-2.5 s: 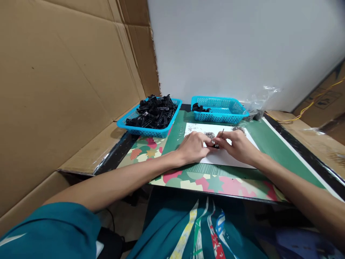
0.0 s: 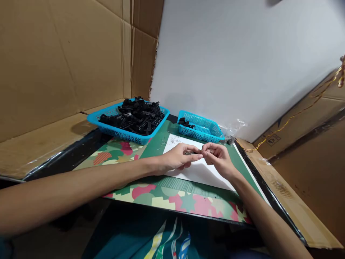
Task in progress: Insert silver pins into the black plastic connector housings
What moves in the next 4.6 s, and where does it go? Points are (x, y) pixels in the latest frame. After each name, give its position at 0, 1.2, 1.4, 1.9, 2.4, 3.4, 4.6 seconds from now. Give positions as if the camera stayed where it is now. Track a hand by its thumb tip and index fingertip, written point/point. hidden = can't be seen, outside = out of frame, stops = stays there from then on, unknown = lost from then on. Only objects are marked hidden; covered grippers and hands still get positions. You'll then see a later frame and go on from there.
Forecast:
black plastic connector housing: (196, 152) (201, 159) (199, 161) (200, 160) (200, 160) (201, 163) (202, 163)
thin metal pin tool: hidden hidden hidden (203, 155) (203, 155) (207, 152) (210, 148)
left hand: (207, 157)/(205, 158) (205, 163)/(206, 159) (205, 167)/(200, 162) (205, 168)/(199, 166) (202, 166)/(199, 166) (203, 171)/(201, 171) (203, 169)/(199, 169)
right hand: (204, 153)/(203, 155) (213, 148)/(215, 152) (205, 159)/(208, 161) (203, 160)/(204, 162) (203, 158)/(203, 161) (209, 146)/(205, 155) (203, 151)/(210, 164)

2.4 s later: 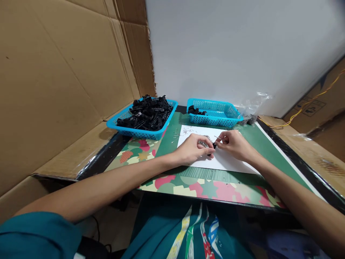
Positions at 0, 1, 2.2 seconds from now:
thin metal pin tool: (217, 140) (220, 136) (222, 131)
right hand: (217, 143)/(217, 146) (221, 129)/(219, 139) (215, 135)/(225, 148)

